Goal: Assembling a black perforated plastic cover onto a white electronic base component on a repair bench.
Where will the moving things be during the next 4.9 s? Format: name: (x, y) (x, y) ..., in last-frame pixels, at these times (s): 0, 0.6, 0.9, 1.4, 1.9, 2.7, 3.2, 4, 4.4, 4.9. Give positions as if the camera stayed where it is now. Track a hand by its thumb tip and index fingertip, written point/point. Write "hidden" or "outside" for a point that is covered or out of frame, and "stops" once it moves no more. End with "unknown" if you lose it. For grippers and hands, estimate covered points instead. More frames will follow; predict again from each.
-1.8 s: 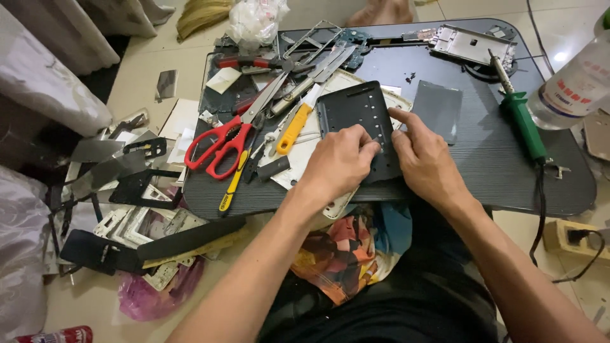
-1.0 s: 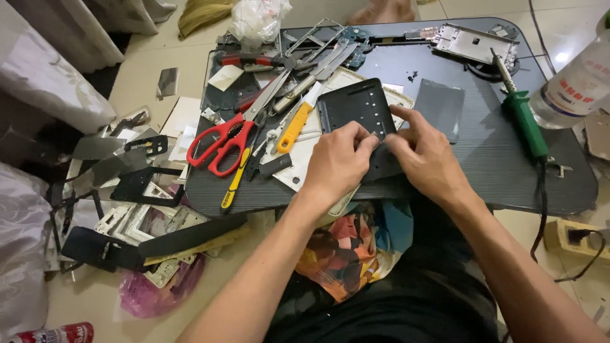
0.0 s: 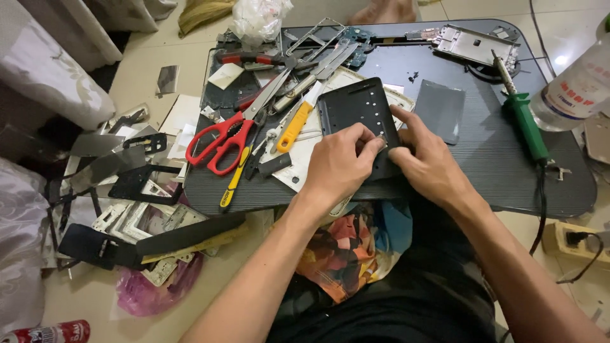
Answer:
right hand: (397, 151)/(393, 107) (398, 150)/(387, 108) (400, 150)/(388, 109) (400, 148)/(385, 108) (399, 148)/(384, 107) (393, 151)/(388, 108) (399, 151)/(387, 106) (404, 140)/(389, 111) stops

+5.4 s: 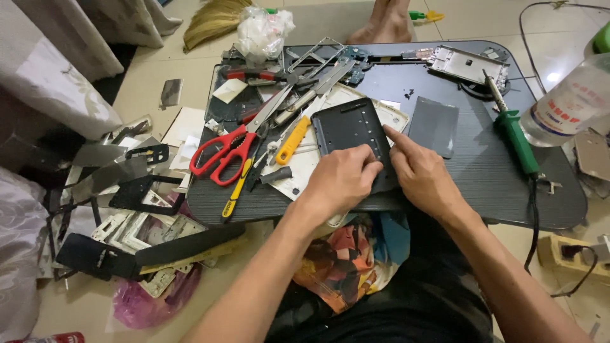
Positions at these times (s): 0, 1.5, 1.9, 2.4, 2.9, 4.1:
black perforated plastic cover: (355, 144) (367, 129) (380, 140) (380, 135) (367, 152) (373, 149)
small metal razor blade: hidden (365, 150) (359, 151) (357, 153) (367, 159) (355, 138)
left hand: (375, 163)/(370, 172) (366, 158)/(366, 160) (360, 159)/(360, 159) (356, 160)/(359, 158) (363, 158)/(362, 162) (356, 140)/(353, 148)
right hand: (398, 152)/(383, 126) (400, 148)/(406, 119) (441, 124)/(435, 116) (429, 129)/(435, 108) (418, 130)/(416, 118) (407, 136)/(413, 129)

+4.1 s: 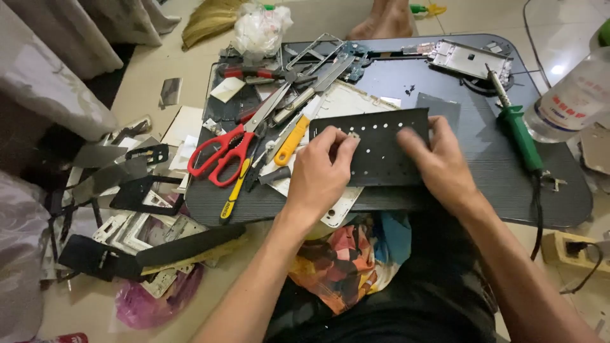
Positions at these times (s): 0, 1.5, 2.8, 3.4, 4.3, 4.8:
black perforated plastic cover: (372, 148) (387, 125) (374, 178) (387, 179) (376, 160) (370, 152)
small metal razor blade: (353, 137) hidden hidden (380, 155) (366, 136) (375, 139)
left hand: (353, 140)/(351, 147) (307, 135)/(312, 136) (330, 141)/(326, 149) (376, 155)/(375, 160) (362, 142)/(362, 150) (373, 146)/(365, 149)
right hand: (406, 134)/(412, 127) (405, 131)/(419, 110) (447, 176)/(412, 153) (405, 169)/(411, 150) (402, 166)/(399, 145) (396, 165)/(394, 143)

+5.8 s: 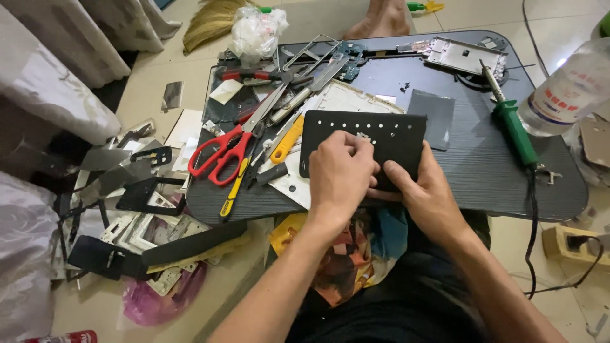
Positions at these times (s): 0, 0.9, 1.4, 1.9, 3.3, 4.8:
black perforated plastic cover: (364, 149) (366, 151) (363, 149) (364, 151) (369, 145) (374, 138)
small metal razor blade: (363, 137) (368, 142) (366, 141) (362, 138) (337, 146) (332, 151)
left hand: (370, 147)/(373, 157) (366, 145)/(367, 151) (363, 145)/(365, 151) (361, 143)/(363, 150) (334, 148)/(334, 152) (333, 157)/(337, 164)
right hand: (386, 164)/(388, 147) (392, 161)/(392, 144) (385, 162)/(387, 143) (386, 160)/(387, 147) (395, 159)/(396, 145) (401, 155)/(404, 139)

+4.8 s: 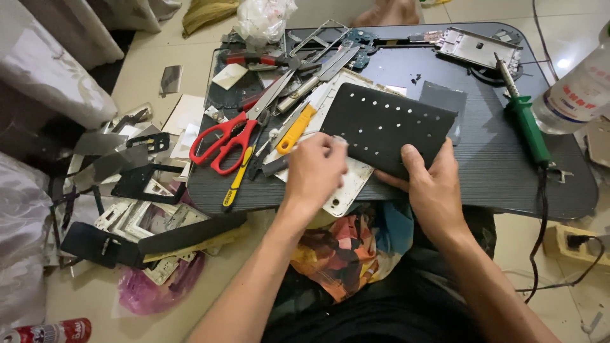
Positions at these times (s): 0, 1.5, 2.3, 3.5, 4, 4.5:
black perforated plastic cover: (384, 130) (388, 130) (385, 119) stops
small metal razor blade: (339, 141) (336, 129) (344, 133) (355, 132) stops
left hand: (341, 147)/(344, 155) (332, 130)/(330, 133) (339, 135)/(341, 143) (351, 133)/(352, 142) (354, 134)/(355, 142) (355, 138)/(354, 145)
right hand: (412, 148)/(414, 131) (413, 149)/(421, 126) (409, 134)/(412, 116) (408, 129)/(412, 125) stops

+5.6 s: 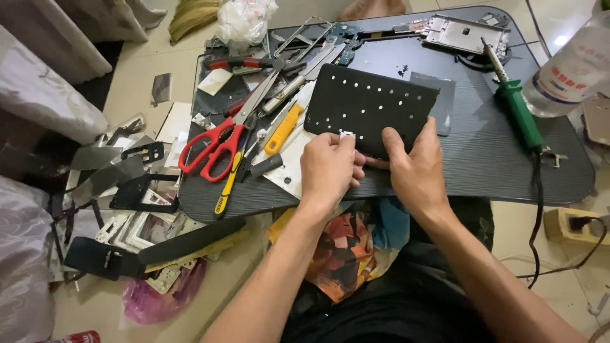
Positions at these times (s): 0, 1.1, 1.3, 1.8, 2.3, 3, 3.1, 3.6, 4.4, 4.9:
black perforated plastic cover: (371, 111) (374, 110) (375, 111) (380, 106) (378, 107) (347, 105) (340, 103) (345, 101) (369, 98) (368, 100)
small metal razor blade: (347, 136) (356, 135) (357, 136) (359, 133) (361, 133) (325, 132) (327, 134) (329, 131) (340, 127) (350, 137)
left hand: (347, 143)/(354, 149) (356, 140)/(359, 147) (358, 141)/(364, 150) (358, 137)/(365, 149) (355, 136)/(358, 144) (324, 136)/(327, 144) (327, 139)/(331, 149) (329, 134)/(335, 146) (340, 130)/(343, 133) (347, 140)/(346, 143)
right hand: (397, 128)/(403, 120) (397, 128)/(405, 114) (399, 128)/(413, 113) (415, 121)/(410, 122) (404, 131)/(421, 118) (373, 127)/(392, 108) (367, 127)/(386, 106) (366, 123)/(383, 110) (402, 109)/(393, 113) (392, 127)/(412, 111)

